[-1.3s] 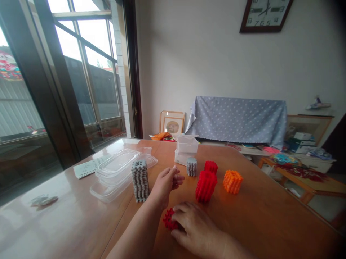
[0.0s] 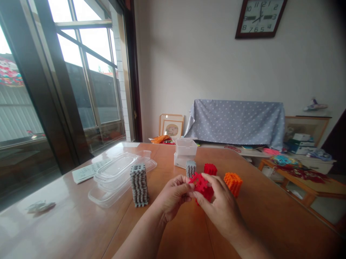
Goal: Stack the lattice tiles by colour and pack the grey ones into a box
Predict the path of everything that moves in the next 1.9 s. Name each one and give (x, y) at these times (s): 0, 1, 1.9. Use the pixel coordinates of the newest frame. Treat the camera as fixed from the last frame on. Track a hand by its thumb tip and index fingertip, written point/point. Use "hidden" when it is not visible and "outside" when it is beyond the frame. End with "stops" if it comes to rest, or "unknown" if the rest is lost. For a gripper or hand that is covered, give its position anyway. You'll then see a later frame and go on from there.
left hand: (194, 184)/(190, 186) (188, 177)/(199, 172) (184, 175)/(193, 176)
right hand: (197, 191)/(202, 175) (218, 176)/(217, 166) (231, 173)/(218, 168)

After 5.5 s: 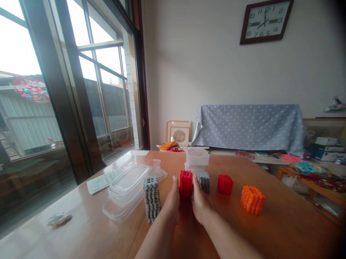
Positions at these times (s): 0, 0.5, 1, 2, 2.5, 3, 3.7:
clear plastic box with hinged lid: (197, 157) (197, 157) (197, 157) (197, 157) (195, 157) (196, 158) (209, 169)
left hand: (177, 177)/(189, 182) (181, 180)/(185, 182) (184, 182)/(182, 178) (178, 180)/(185, 191) stops

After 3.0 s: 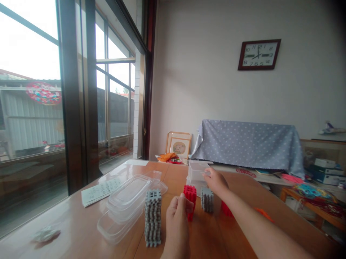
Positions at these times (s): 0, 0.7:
clear plastic box with hinged lid: (200, 172) (216, 185)
right hand: (205, 174)/(205, 172) (226, 193)/(227, 189)

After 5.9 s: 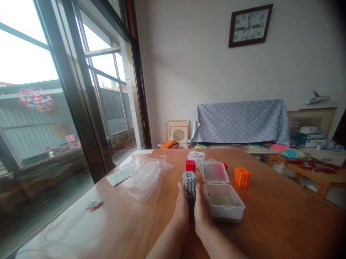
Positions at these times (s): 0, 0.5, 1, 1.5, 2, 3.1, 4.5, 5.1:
tall stack of grey lattice tiles: (190, 189) (191, 189) (191, 189) (191, 191) (192, 192) (192, 192) (200, 187) (200, 187)
left hand: (181, 184)/(193, 183) (184, 185)/(193, 184) (183, 185)/(194, 184) (177, 183)/(186, 176) (179, 184)/(186, 176) (177, 182)/(183, 173) (194, 176)/(192, 168) (197, 179)/(196, 169)
right hand: (198, 186)/(190, 184) (198, 188)/(193, 184) (199, 188)/(191, 186) (199, 190)/(196, 184) (199, 191)/(196, 182) (202, 186)/(202, 177) (238, 175)/(233, 182) (237, 174)/(231, 181)

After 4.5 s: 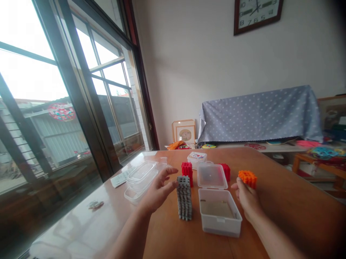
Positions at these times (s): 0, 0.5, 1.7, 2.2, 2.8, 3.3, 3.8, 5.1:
small bunch of grey lattice tiles: (183, 180) (184, 182) (225, 204) (226, 208) (231, 209) (224, 207) (224, 207) (222, 211)
left hand: (178, 182)/(178, 173) (182, 186)/(183, 174) (225, 210)/(226, 200) (229, 216)/(227, 207) (231, 203)/(228, 208) (220, 220)/(220, 209) (213, 219)/(215, 207) (202, 217)/(209, 216)

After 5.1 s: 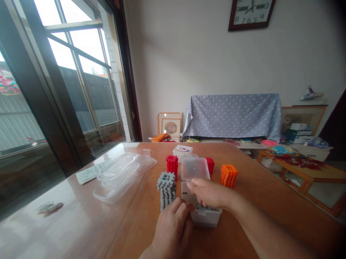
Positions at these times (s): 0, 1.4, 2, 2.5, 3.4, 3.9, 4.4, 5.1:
small bunch of grey lattice tiles: hidden hidden hidden (164, 180) (164, 180) (168, 182) (169, 180) (173, 175)
left hand: (187, 217)/(195, 215) (186, 216)/(194, 213) (186, 218)/(194, 209) (140, 198)/(147, 179) (153, 207)/(151, 183) (164, 193)/(165, 182) (166, 188)/(172, 171) (170, 184)/(177, 170)

